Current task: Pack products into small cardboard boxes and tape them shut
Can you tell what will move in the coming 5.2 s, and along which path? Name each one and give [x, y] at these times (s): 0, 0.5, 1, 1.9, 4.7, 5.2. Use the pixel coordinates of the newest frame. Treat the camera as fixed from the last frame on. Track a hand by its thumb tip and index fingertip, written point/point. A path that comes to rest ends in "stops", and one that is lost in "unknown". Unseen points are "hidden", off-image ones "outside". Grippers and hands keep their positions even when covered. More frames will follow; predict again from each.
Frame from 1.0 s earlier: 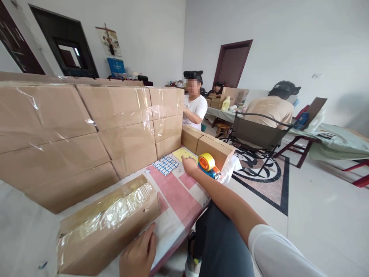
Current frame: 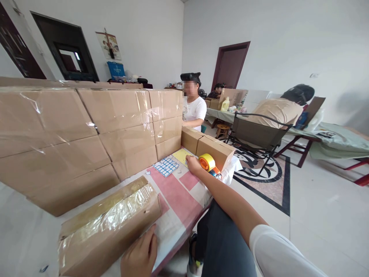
small taped cardboard box: [110, 227] [110, 227] [108, 236] [106, 237] hidden hidden
small white and blue label sticker: hidden hidden [154, 200] [155, 214] stops
left hand: [152, 236]/[153, 227] [98, 224]/[93, 212] [85, 223]/[87, 213] [87, 224]/[88, 213] unknown

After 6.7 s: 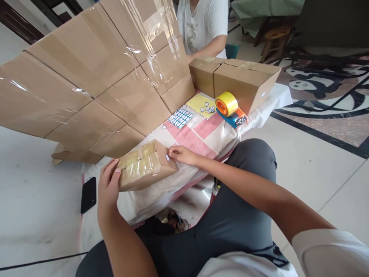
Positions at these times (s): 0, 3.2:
small taped cardboard box: [145, 165] [219, 70]
small cardboard box with torn patch: [72, 154] [62, 149]
small white and blue label sticker: [168, 157] [222, 79]
left hand: [119, 168]/[119, 160] [62, 143]/[58, 143]
right hand: [168, 155]/[172, 158] [164, 153]/[158, 144]

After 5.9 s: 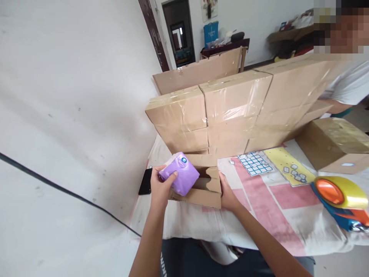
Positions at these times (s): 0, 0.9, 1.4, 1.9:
purple product pack: [180, 173] [186, 173] [193, 181] [196, 177]
left hand: [175, 173]/[166, 170] [183, 175]/[174, 177] [183, 179]/[183, 181] [200, 184]/[189, 175]

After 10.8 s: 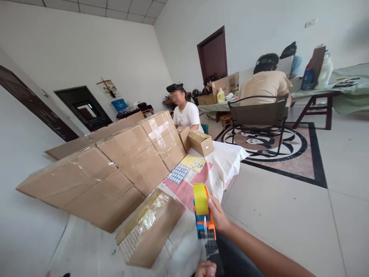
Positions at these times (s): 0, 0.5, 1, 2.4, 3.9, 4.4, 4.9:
small cardboard box with torn patch: [151, 229] [151, 229] [151, 229] [151, 229] [165, 215] [184, 174] [195, 152]
tape dispenser with yellow tape: [203, 211] [208, 227] [209, 171] [206, 170] stops
right hand: [207, 198]/[198, 198] [217, 200]/[213, 219] [207, 162]/[207, 166] [138, 207]/[142, 209] [194, 221]/[185, 182] unknown

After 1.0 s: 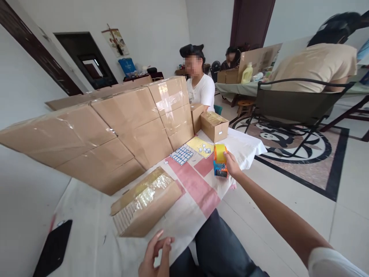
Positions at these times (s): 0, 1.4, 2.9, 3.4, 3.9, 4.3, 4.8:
small cardboard box with torn patch: [146, 202] [146, 202] [165, 197] [191, 158] [206, 136] [212, 126] [212, 126]
left hand: [168, 238]/[162, 233] [113, 253]/[75, 259] [164, 215]/[156, 213] [175, 211]/[173, 203] [173, 211]/[172, 205] [171, 212]/[172, 211] [159, 215]/[160, 217]
right hand: [223, 151]/[220, 156] [135, 193]/[140, 195] [197, 214]/[192, 169] unknown

